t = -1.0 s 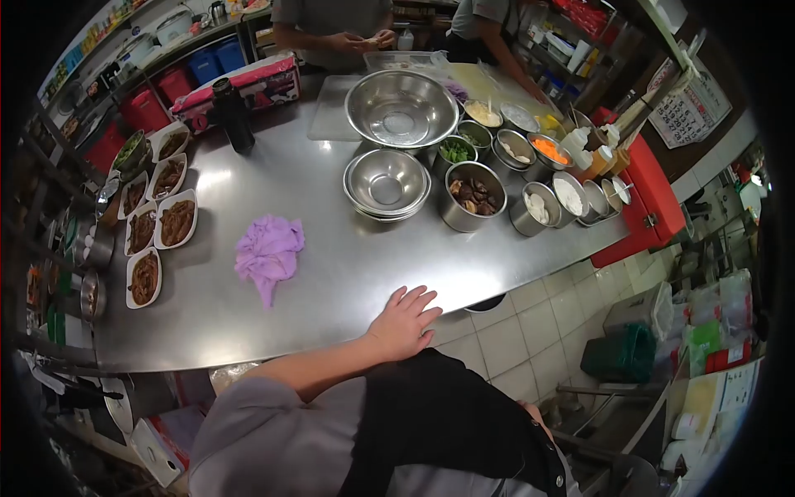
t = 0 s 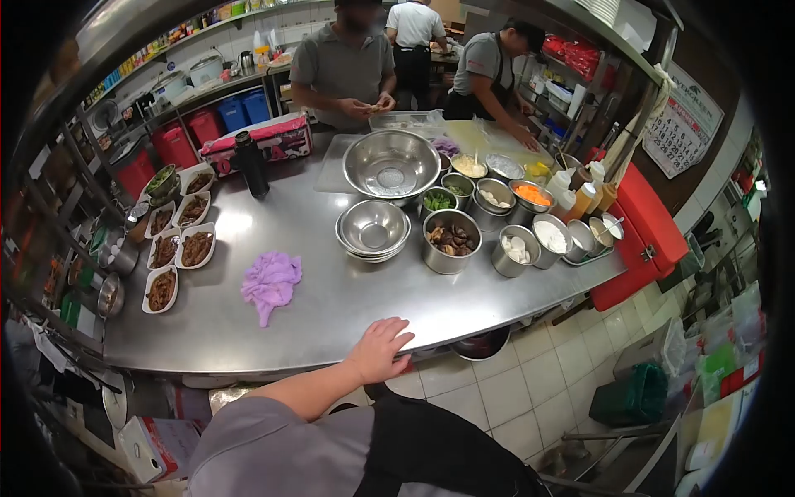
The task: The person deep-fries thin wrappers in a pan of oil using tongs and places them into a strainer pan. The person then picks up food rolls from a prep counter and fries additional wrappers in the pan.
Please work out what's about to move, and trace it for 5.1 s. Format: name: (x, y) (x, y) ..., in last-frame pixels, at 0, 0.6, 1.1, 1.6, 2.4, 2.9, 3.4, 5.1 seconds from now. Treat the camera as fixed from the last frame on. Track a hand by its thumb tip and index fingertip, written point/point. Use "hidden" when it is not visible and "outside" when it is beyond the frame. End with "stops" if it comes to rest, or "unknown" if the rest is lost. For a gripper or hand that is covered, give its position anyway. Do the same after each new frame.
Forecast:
left hand: (407, 357)/(411, 336) (421, 338)/(420, 317) (438, 304)/(437, 290) stops
right hand: (498, 466)/(499, 468) (526, 422)/(528, 423) (534, 383)/(535, 385) (538, 369)/(540, 369) (533, 365)/(535, 368) (538, 366)/(538, 368) (535, 356)/(535, 360) (533, 356)/(535, 360)

